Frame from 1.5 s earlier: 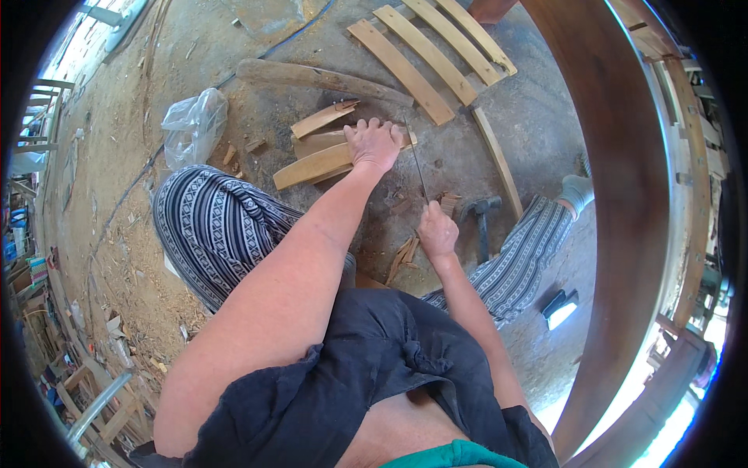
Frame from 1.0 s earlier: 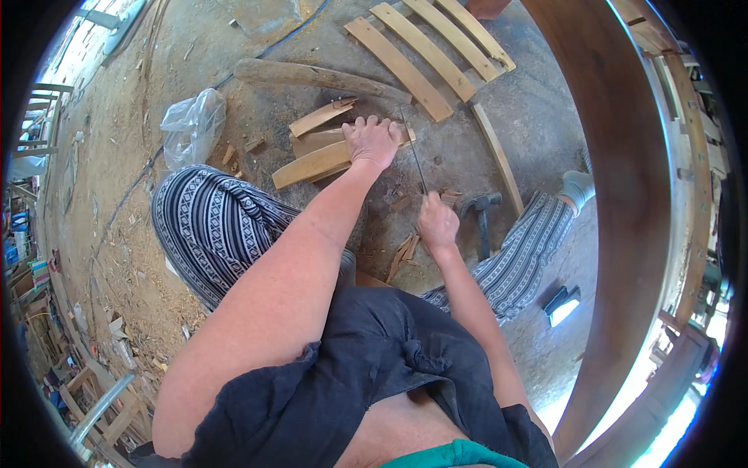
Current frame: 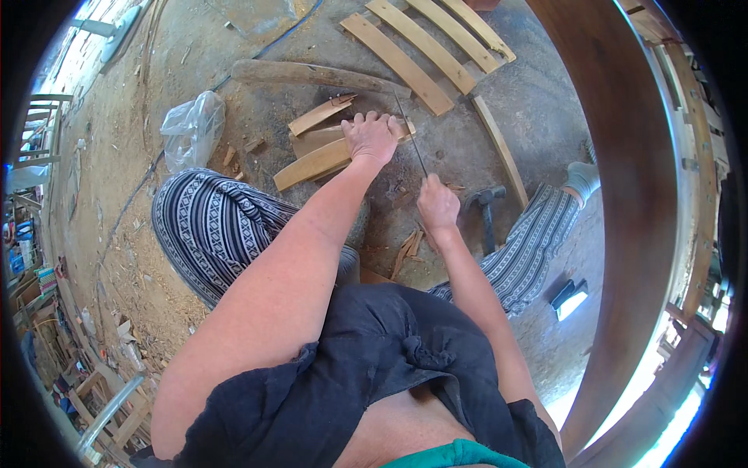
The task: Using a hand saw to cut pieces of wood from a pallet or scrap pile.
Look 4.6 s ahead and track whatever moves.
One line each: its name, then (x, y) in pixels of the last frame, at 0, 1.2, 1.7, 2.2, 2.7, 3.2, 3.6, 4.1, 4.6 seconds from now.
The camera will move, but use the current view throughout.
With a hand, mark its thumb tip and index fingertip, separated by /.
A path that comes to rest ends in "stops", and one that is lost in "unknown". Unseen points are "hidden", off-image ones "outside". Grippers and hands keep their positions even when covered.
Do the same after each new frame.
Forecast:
narrow hand saw: (420, 158) (424, 176) (423, 172) (426, 182) (443, 164) (428, 167) (423, 164) stops
curved light wooden slat: (339, 153) (339, 154) (339, 153) (339, 151) (335, 148) (330, 139) (328, 132) (331, 138) (335, 133)
left hand: (390, 121)/(385, 120) (389, 121)/(385, 120) (389, 121)/(385, 120) (390, 120)/(384, 119) (394, 140)/(388, 122) (382, 137)/(384, 122) (387, 132)/(384, 121) (390, 133)/(387, 120) (394, 130)/(389, 118)
right hand: (424, 183)/(429, 187) (427, 195)/(430, 198) (429, 196)/(431, 198) (429, 205)/(434, 211) (442, 196)/(446, 205) (430, 194)/(435, 201) (426, 192)/(430, 198) stops

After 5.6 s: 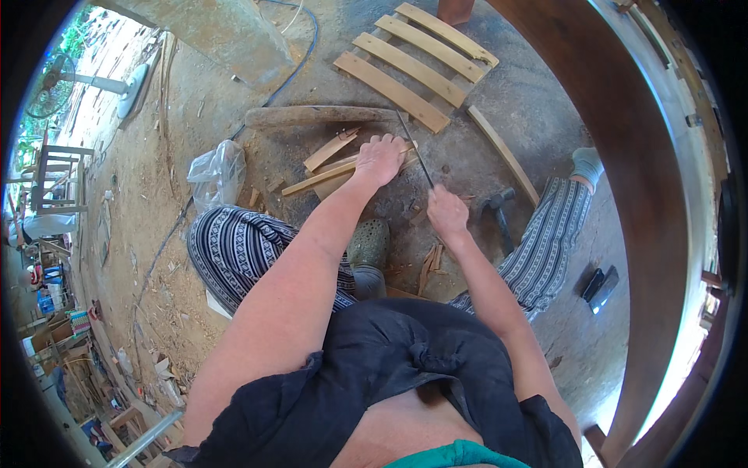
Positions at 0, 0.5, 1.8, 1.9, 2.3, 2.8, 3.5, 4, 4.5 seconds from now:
narrow hand saw: (423, 167) (426, 175) (419, 165) (427, 182) (423, 176) (426, 184) (414, 155) (413, 157) (415, 162)
right hand: (431, 193)/(435, 199) (433, 199)/(438, 204) (428, 194)/(430, 197) (436, 209)/(437, 210) (433, 206)/(433, 206) (434, 213)/(433, 212) (423, 187)/(423, 187) (424, 188)/(424, 190) (424, 195)/(423, 196)

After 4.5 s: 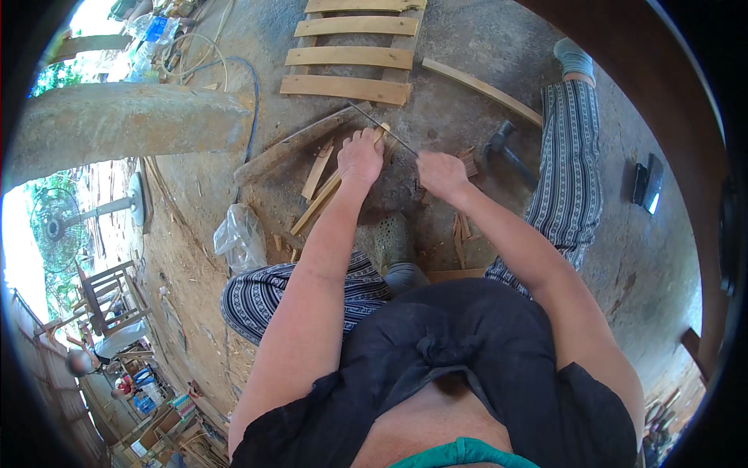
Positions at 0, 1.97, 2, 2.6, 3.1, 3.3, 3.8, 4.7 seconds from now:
narrow hand saw: (401, 142) (417, 155) (413, 152) (415, 149) (394, 135) (415, 153) (418, 154) (408, 143)
right hand: (425, 170)/(425, 170) (434, 178)/(434, 178) (431, 175)/(432, 175) (436, 173)/(438, 174) (414, 157)/(418, 161) (435, 176)/(437, 179) (439, 177)/(440, 179) (432, 169)/(433, 171)

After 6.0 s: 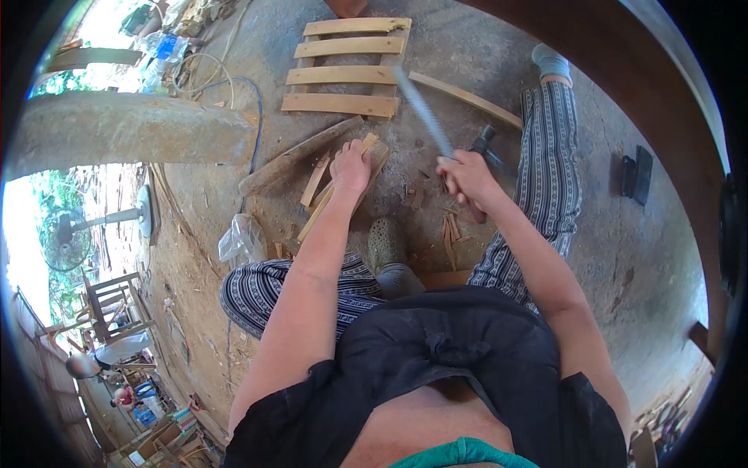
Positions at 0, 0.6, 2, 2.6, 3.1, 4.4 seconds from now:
narrow hand saw: (437, 133) (459, 146) (441, 156) (404, 157) (397, 156) (388, 152)
curved light wooden slat: (331, 188) (339, 196) (335, 201) (341, 202) stops
left hand: (367, 153)/(358, 149) (365, 144)/(356, 130) (371, 158)/(364, 153) stops
right hand: (441, 161)/(443, 175) (462, 169)/(461, 181) (449, 179)/(457, 190) (423, 173)/(433, 174) (417, 171)/(425, 171) (411, 169)/(417, 171)

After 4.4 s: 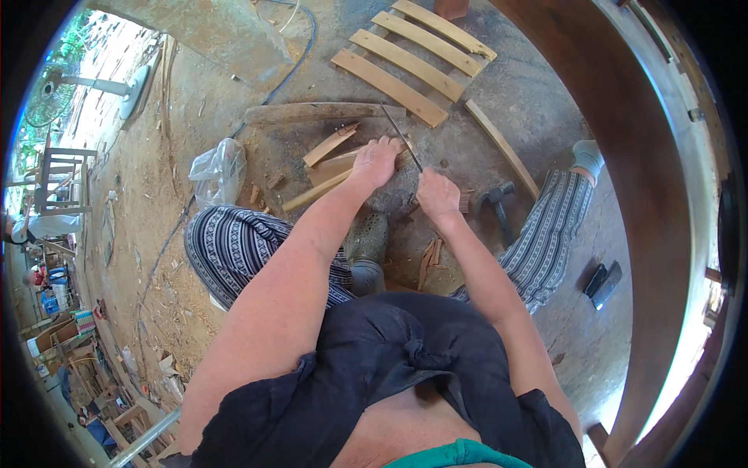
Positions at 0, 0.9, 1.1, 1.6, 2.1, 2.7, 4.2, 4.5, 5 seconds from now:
narrow hand saw: (413, 156) (413, 157) (425, 178) (416, 165) (411, 155) (421, 175) (410, 156) (424, 181) (424, 175)
right hand: (426, 183)/(429, 186) (424, 184)/(428, 188) (434, 199)/(437, 203) (427, 190)/(430, 194) (423, 182)/(427, 187) (431, 197)/(434, 202) (424, 184)/(428, 188) (435, 206)/(437, 207) (434, 202)/(437, 207)

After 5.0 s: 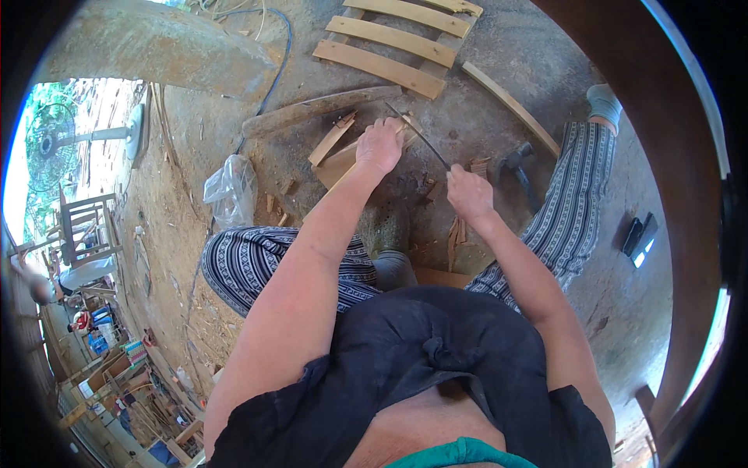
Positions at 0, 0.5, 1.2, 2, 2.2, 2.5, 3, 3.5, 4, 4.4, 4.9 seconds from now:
narrow hand saw: (434, 151) (438, 155) (440, 161) (424, 138) (423, 138) (424, 140) (430, 149) (430, 148) (427, 146) (432, 151) (431, 152)
right hand: (450, 177)/(455, 182) (455, 182)/(460, 186) (456, 186)/(458, 188) (440, 160)/(447, 165) (438, 159)/(443, 162) (438, 163)/(445, 167) (446, 171)/(448, 172) (449, 174)/(448, 174) (446, 170)/(446, 171) (450, 178)/(450, 178) (450, 179)/(451, 179)

